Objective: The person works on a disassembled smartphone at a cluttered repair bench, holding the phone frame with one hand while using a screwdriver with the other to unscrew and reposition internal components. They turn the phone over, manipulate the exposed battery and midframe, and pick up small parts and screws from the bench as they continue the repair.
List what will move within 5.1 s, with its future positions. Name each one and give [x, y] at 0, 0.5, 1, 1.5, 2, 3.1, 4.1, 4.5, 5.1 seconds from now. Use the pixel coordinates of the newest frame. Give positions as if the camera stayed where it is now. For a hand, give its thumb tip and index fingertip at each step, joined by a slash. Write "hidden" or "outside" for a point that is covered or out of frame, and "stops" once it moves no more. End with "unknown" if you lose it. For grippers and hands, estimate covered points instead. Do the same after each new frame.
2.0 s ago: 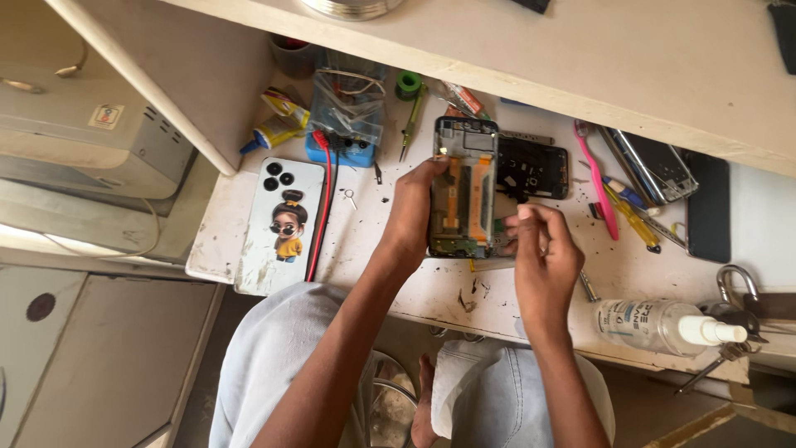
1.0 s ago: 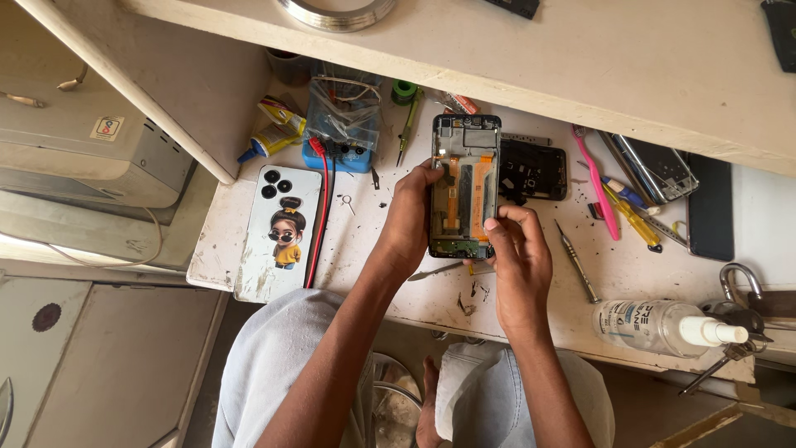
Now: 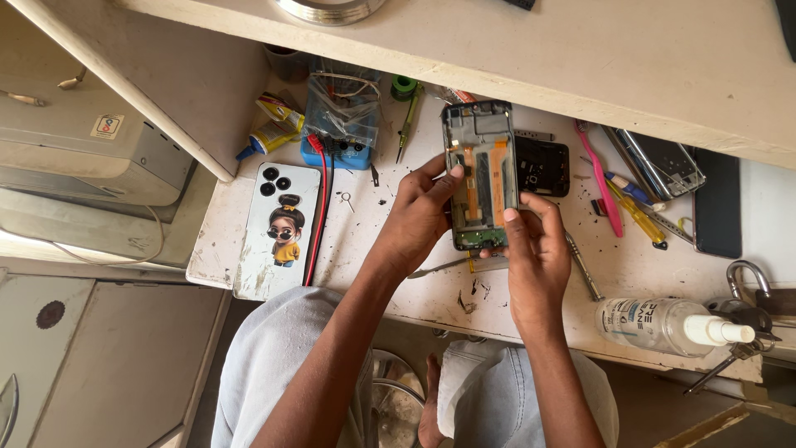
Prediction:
opened smartphone frame with orange flex cables: [481, 175] [472, 163] [474, 159] [475, 160] [474, 160] [467, 178] [465, 159] stops
left hand: [459, 167]/[479, 158] [451, 156]/[465, 140] [450, 154]/[465, 133] [451, 154]/[465, 132] [449, 157]/[461, 136] [449, 160]/[459, 158] [442, 151]/[452, 131] [441, 151]/[450, 129] [447, 155]/[452, 130]
right hand: [510, 215]/[513, 198] [492, 228]/[510, 192] [509, 227]/[520, 188] [512, 227]/[506, 196] [508, 235]/[520, 199] [505, 238]/[503, 224] [502, 240]/[501, 234] [501, 242]/[498, 237] [497, 237]/[499, 223]

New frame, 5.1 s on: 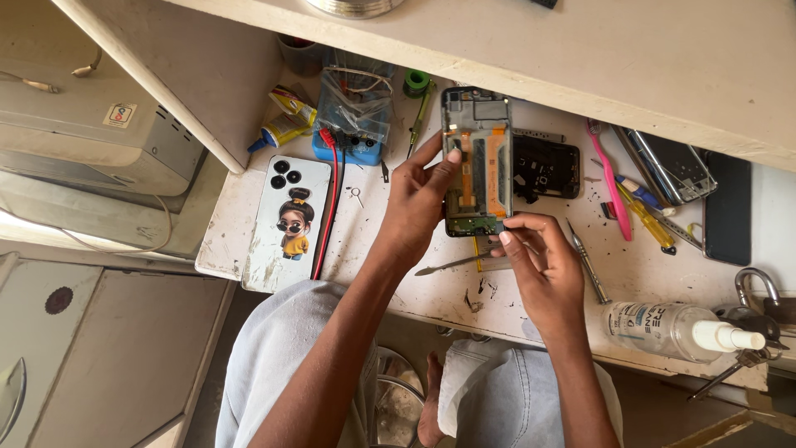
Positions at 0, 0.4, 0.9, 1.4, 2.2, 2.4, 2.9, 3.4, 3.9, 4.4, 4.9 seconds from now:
right hand: [504, 237]/[507, 223] [508, 233]/[507, 227] [506, 239]/[507, 233] [514, 238]/[511, 233] [517, 241]/[514, 235] [517, 241]/[514, 236] [517, 238]/[517, 233] stops

